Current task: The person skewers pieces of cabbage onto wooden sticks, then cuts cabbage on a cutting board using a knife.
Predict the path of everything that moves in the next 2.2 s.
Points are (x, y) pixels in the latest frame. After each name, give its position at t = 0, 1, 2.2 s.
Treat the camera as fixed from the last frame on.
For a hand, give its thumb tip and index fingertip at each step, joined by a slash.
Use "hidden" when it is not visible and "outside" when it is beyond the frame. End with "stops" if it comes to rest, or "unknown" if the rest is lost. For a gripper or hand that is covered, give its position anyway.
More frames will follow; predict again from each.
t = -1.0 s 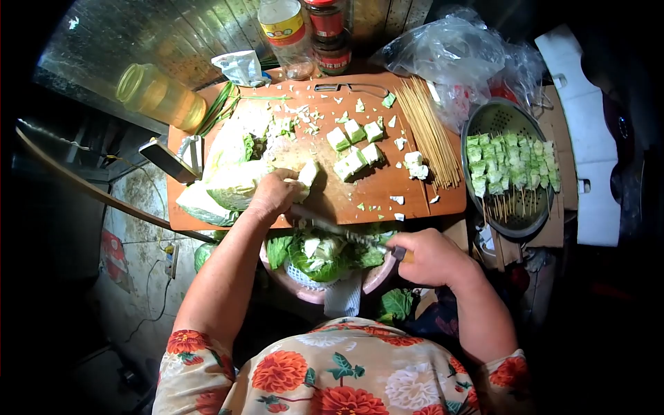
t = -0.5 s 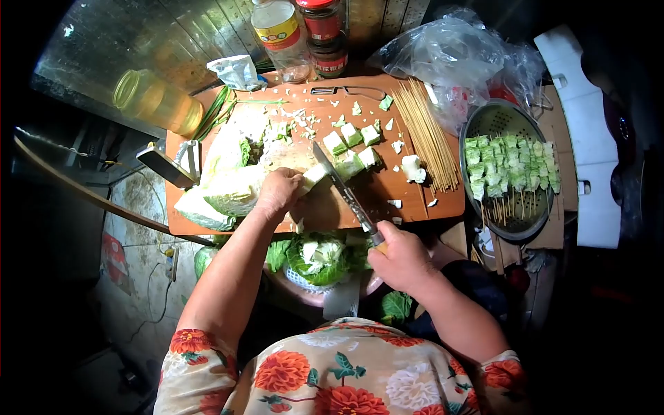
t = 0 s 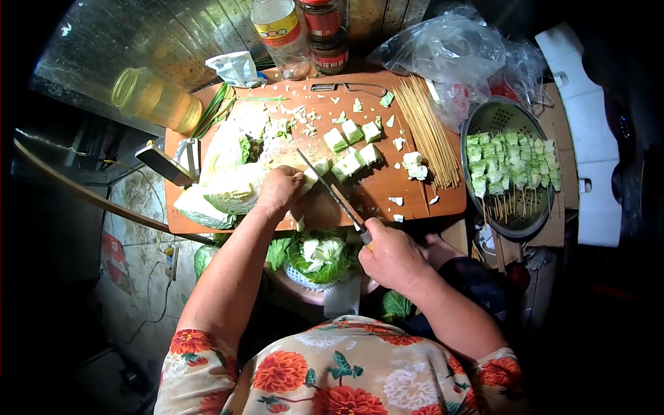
kitchen knife: (334, 195) (332, 182) (306, 190)
left hand: (302, 175)/(300, 179) (296, 178)/(294, 181) (302, 191)/(293, 185)
right hand: (370, 247)/(371, 234) (361, 230)/(365, 218) (336, 237)/(344, 223)

